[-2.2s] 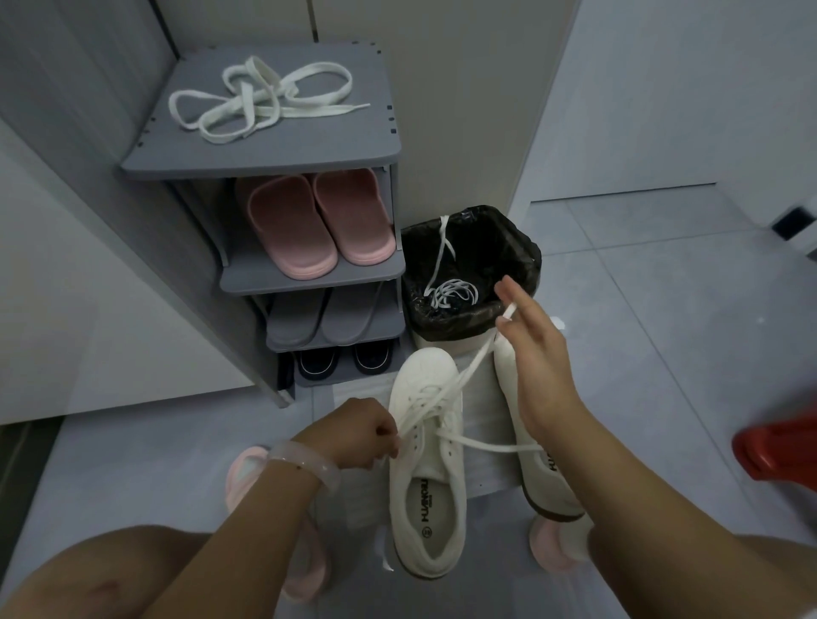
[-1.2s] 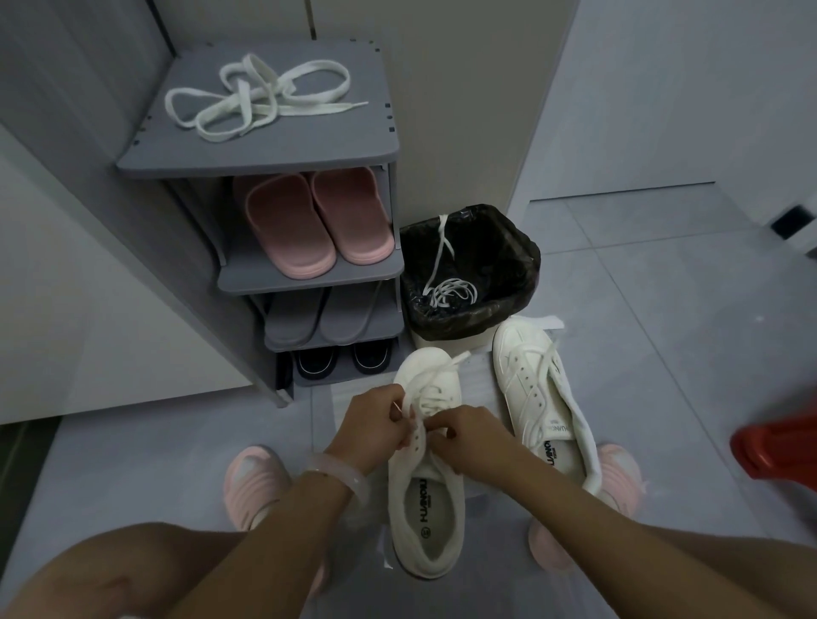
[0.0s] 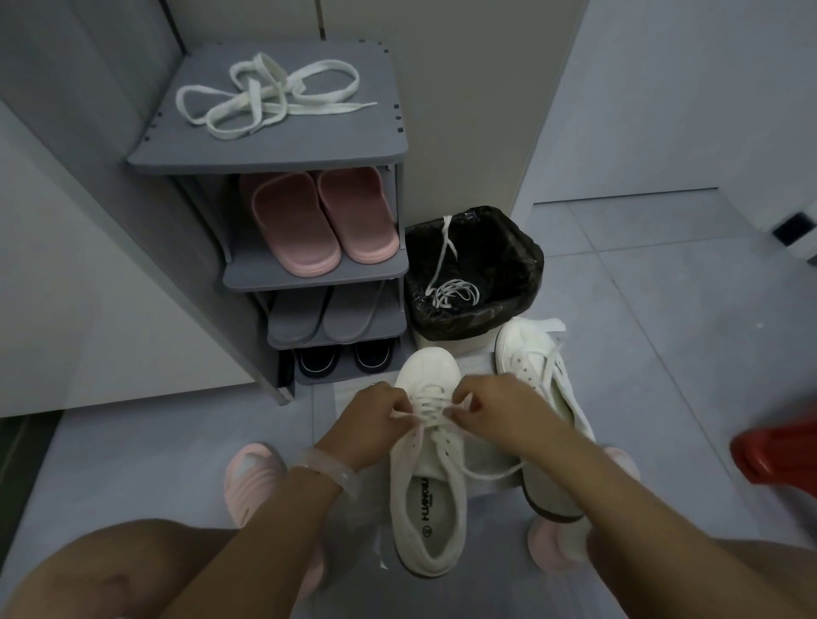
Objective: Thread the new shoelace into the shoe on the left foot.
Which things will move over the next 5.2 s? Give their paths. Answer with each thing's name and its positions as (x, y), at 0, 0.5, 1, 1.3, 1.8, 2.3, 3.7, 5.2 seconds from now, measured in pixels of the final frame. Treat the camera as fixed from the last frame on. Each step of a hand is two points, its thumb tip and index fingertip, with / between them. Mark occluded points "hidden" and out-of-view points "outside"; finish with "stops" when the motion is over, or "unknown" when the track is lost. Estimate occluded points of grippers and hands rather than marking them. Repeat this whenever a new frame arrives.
white flat shoelace: (433, 411) (433, 413) (456, 418) (463, 417) (482, 395) (451, 417) (452, 411) (457, 423)
left hand: (420, 411)/(416, 412) (394, 392)/(385, 395) (419, 443)/(409, 464) (430, 445)/(414, 458) (437, 432)/(453, 407) (436, 428)/(438, 425) (438, 414)/(435, 410) (430, 439)/(442, 445)
right hand: (442, 410)/(449, 402) (445, 420)/(451, 417) (531, 397)/(547, 418) (577, 391)/(586, 414) (551, 341)/(548, 355) (474, 427)/(468, 426) (449, 432)/(440, 429) (457, 391)/(455, 395)

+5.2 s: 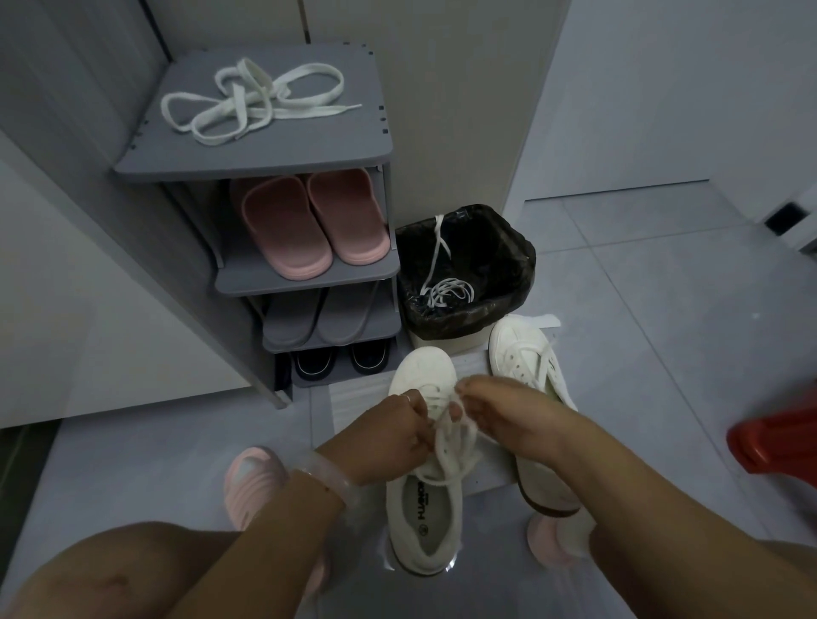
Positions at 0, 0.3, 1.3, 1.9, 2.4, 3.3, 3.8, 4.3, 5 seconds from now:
white flat shoelace: (449, 421) (470, 400) (441, 419) (442, 410) (415, 421) (441, 414) (436, 415) (439, 422) (486, 410)
left hand: (424, 437)/(437, 444) (420, 407)/(430, 409) (425, 416)/(434, 412) (430, 430)/(441, 442) (320, 299)/(320, 319) (426, 427)/(423, 426) (424, 432)/(418, 444) (432, 459)/(409, 470) (447, 405)/(447, 395)
right hand: (449, 389)/(447, 393) (554, 278)/(550, 254) (443, 442)/(445, 419) (432, 453)/(422, 410) (427, 455)/(423, 412) (478, 389)/(468, 378) (428, 451)/(428, 398) (427, 450)/(427, 400) (610, 298)/(604, 304)

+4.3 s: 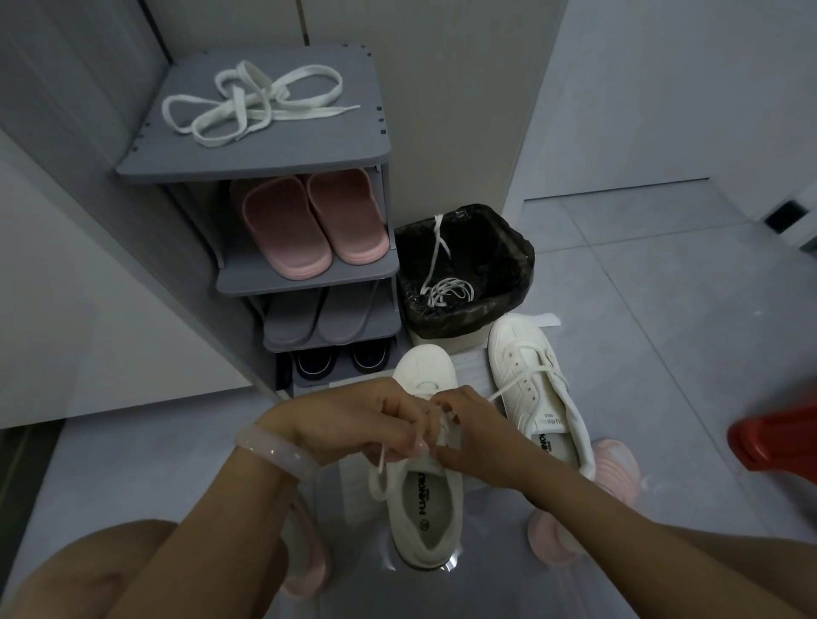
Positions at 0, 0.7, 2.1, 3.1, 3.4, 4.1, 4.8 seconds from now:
white flat shoelace: (438, 419) (484, 407) (413, 414) (388, 393) (440, 378) (422, 404) (423, 403)
left hand: (429, 454)/(407, 464) (446, 403)/(446, 393) (402, 414)/(424, 409) (343, 308)/(359, 324) (268, 285)/(286, 286) (392, 410)/(401, 415) (417, 432)/(396, 410)
right hand: (427, 447)/(426, 398) (606, 295)/(600, 301) (382, 371)/(367, 362) (381, 383)/(363, 347) (459, 313)/(461, 276) (420, 421)/(416, 427) (413, 432)/(406, 437)

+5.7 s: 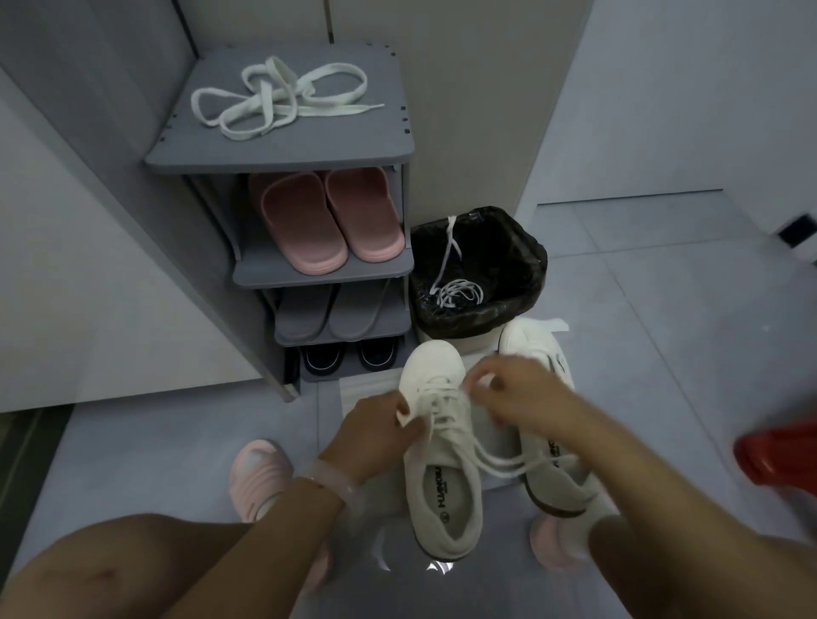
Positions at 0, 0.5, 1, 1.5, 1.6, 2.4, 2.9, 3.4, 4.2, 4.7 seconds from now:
white flat shoelace: (449, 419) (435, 412) (443, 411) (454, 428) (454, 429) (475, 417) (449, 418) (452, 420) (442, 404) (448, 423)
left hand: (426, 409)/(412, 412) (443, 416)/(437, 403) (442, 423)/(413, 438) (422, 437)/(416, 456) (421, 437)/(415, 454) (445, 431)/(461, 424) (445, 430)/(450, 434) (462, 431)/(466, 430) (373, 299)/(383, 309) (446, 434)/(442, 418)
right hand: (465, 382)/(460, 386) (439, 418)/(447, 400) (455, 426)/(467, 434) (485, 421)/(503, 425) (486, 423)/(500, 429) (550, 369)/(542, 365) (465, 428)/(461, 425) (458, 427)/(467, 440) (448, 440)/(444, 416) (459, 421)/(464, 431)

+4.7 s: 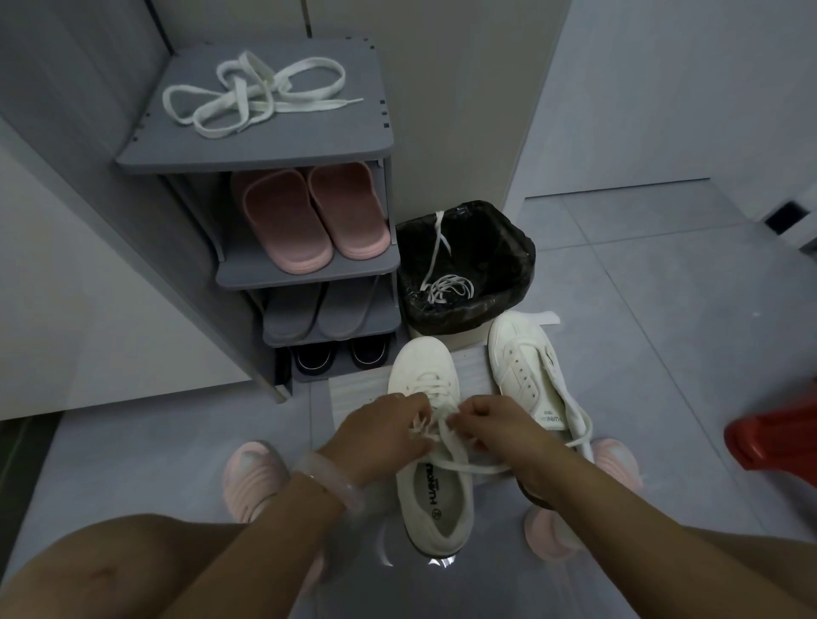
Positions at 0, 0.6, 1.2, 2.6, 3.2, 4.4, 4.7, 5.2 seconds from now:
white flat shoelace: (437, 420) (437, 421) (439, 426) (440, 422) (441, 422) (439, 421) (437, 410) (465, 432)
left hand: (434, 431)/(431, 415) (434, 428)/(428, 436) (430, 428)/(430, 440) (428, 424)/(427, 430) (425, 426)/(424, 433) (429, 434)/(408, 451) (443, 407)/(448, 427) (436, 423)/(439, 419)
right hand: (448, 417)/(453, 427) (458, 419)/(464, 406) (448, 435)/(447, 438) (452, 417)/(453, 408) (467, 414)/(471, 414) (432, 438)/(424, 399) (421, 434)/(422, 426) (510, 393)/(512, 397)

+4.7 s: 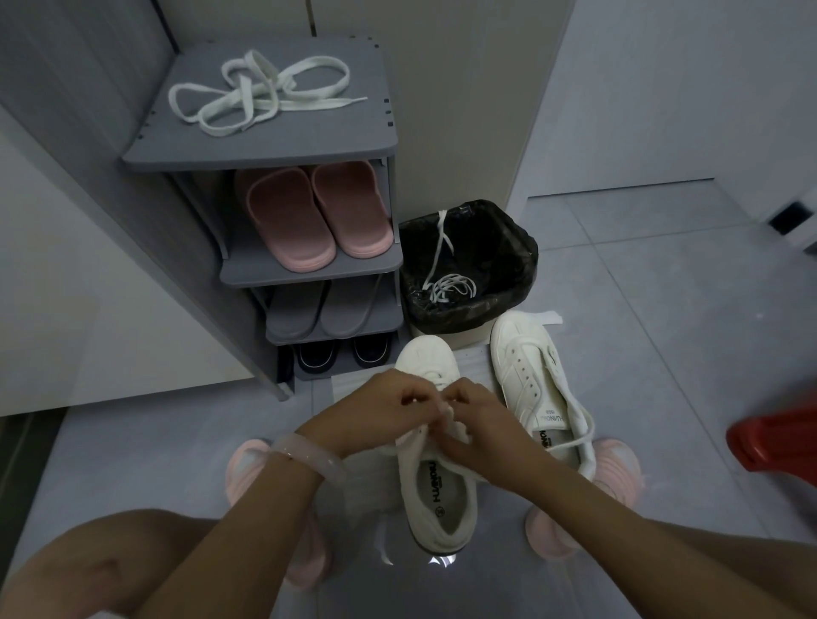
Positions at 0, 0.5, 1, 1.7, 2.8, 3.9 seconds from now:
white flat shoelace: (439, 408) (467, 430) (455, 434) (454, 424) (418, 394) (425, 401)
left hand: (446, 405)/(450, 425) (439, 422)/(441, 417) (438, 420)/(440, 438) (449, 425)/(451, 435) (389, 336)/(408, 349) (409, 428)/(406, 426)
right hand: (424, 432)/(425, 424) (513, 392)/(514, 396) (479, 432)/(471, 419) (461, 429)/(457, 404) (417, 404)/(418, 407) (436, 423)/(421, 426)

